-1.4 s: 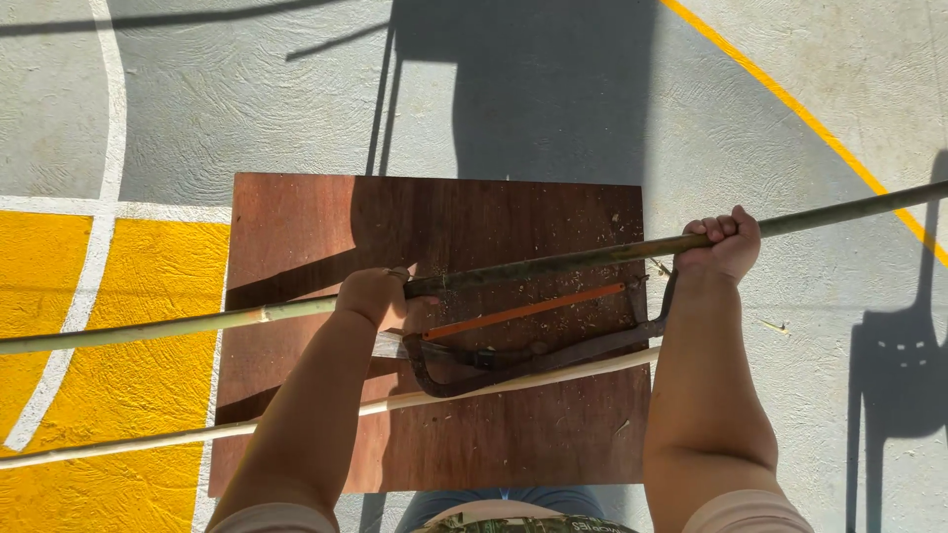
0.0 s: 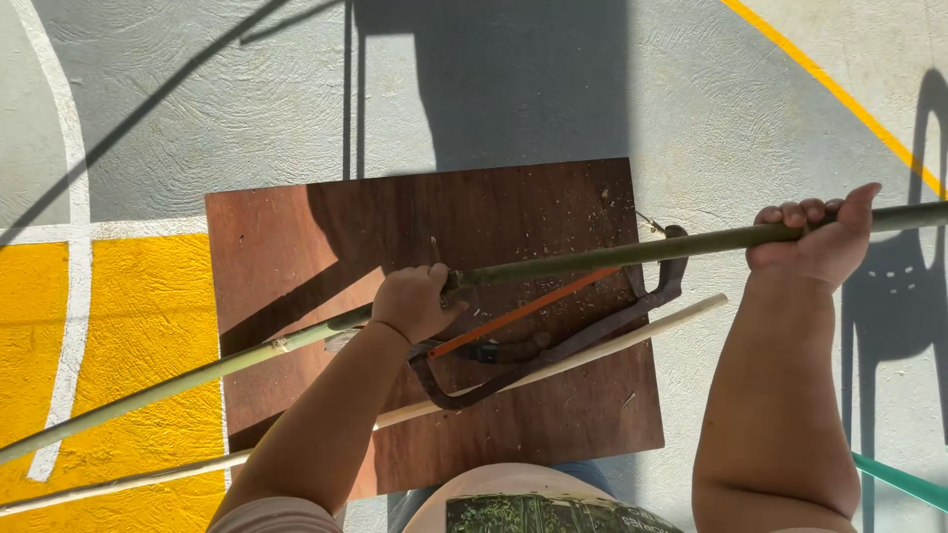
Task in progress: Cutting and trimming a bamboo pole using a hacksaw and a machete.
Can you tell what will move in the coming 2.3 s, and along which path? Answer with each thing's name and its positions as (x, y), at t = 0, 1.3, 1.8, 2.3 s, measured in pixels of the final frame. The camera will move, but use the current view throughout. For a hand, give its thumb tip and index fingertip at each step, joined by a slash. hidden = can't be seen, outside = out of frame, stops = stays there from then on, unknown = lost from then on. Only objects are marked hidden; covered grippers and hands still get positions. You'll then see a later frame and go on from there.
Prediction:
green bamboo pole piece with splintered end: (222, 367) (232, 469) (226, 420) (235, 423)
dark green bamboo pole piece: (696, 243) (739, 265) (754, 337) (776, 447)
left hand: (468, 313)/(437, 287) (503, 420)/(482, 390) (461, 313)/(440, 283) (374, 351)/(349, 296)
right hand: (888, 193)/(836, 217) (849, 218)/(823, 224) unknown

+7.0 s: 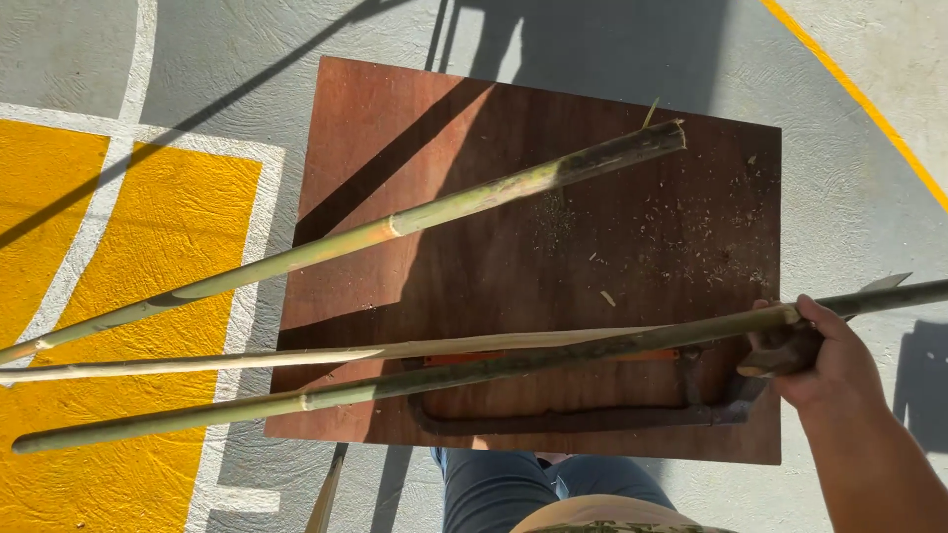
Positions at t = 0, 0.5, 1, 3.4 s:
dark green bamboo pole piece: (518, 363) (550, 366) (607, 356) (591, 324)
machete with wooden handle: (822, 323) (798, 348) (853, 380) (794, 319)
right hand: (804, 302)/(795, 308) (789, 332)/(779, 330) (869, 362)/(845, 342) (825, 314)/(799, 292)

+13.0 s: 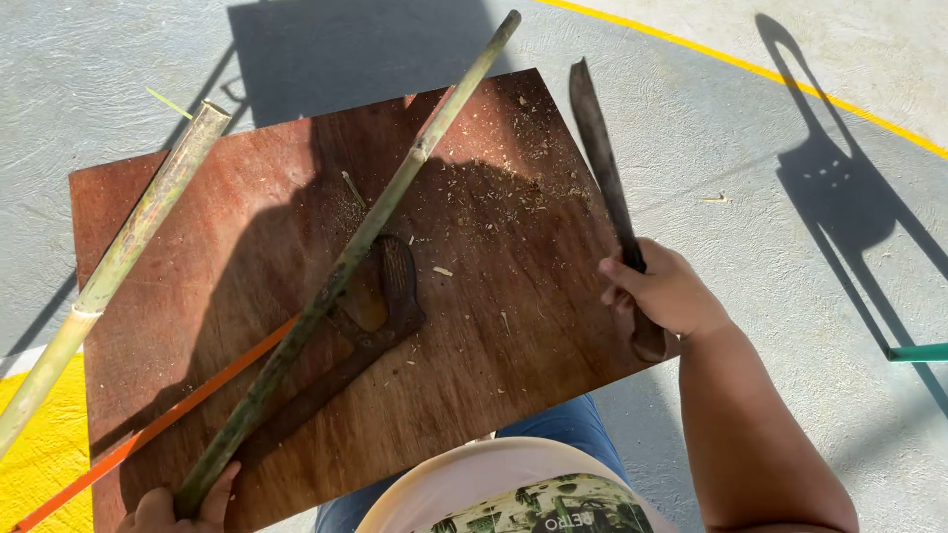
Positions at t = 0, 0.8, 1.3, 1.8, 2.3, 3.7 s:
dark green bamboo pole piece: (338, 278) (322, 286) (406, 324) (328, 287) (309, 250) (304, 271)
machete with wooden handle: (613, 204) (440, 240) (570, 214) (536, 226) (543, 209) (332, 217)
left hand: (226, 475)/(193, 508) (218, 484)/(184, 516) (263, 502)/(215, 520) (116, 440)/(92, 453) (193, 369)/(157, 379) (50, 422)/(149, 400)
right hand: (604, 265)/(613, 275) (432, 277)/(428, 276) (590, 277)/(591, 263) (576, 275)/(577, 249) (581, 271)/(583, 245) (413, 213)/(394, 202)

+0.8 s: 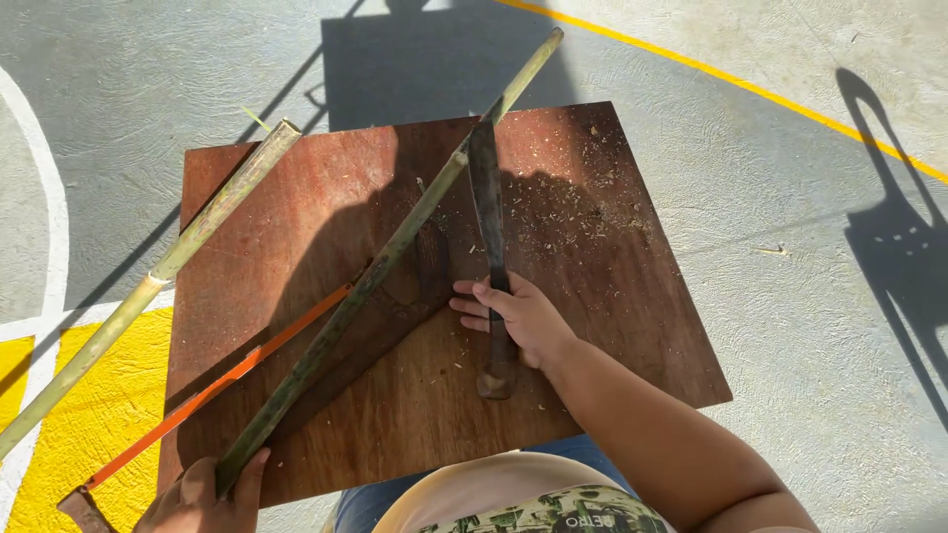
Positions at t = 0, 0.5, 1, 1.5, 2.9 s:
dark green bamboo pole piece: (370, 281) (444, 327) (374, 283) (364, 246) (354, 265)
machete with wooden handle: (492, 249) (623, 237) (587, 245) (596, 229) (392, 217)
left hand: (258, 457)/(224, 483) (295, 481)/(251, 491) (174, 403)/(150, 412) (249, 345)/(215, 351) (121, 379)/(203, 369)
right hand: (481, 284)/(476, 283) (639, 301)/(640, 287) (624, 298)/(626, 272) (629, 294)/(632, 268) (468, 221)/(451, 208)

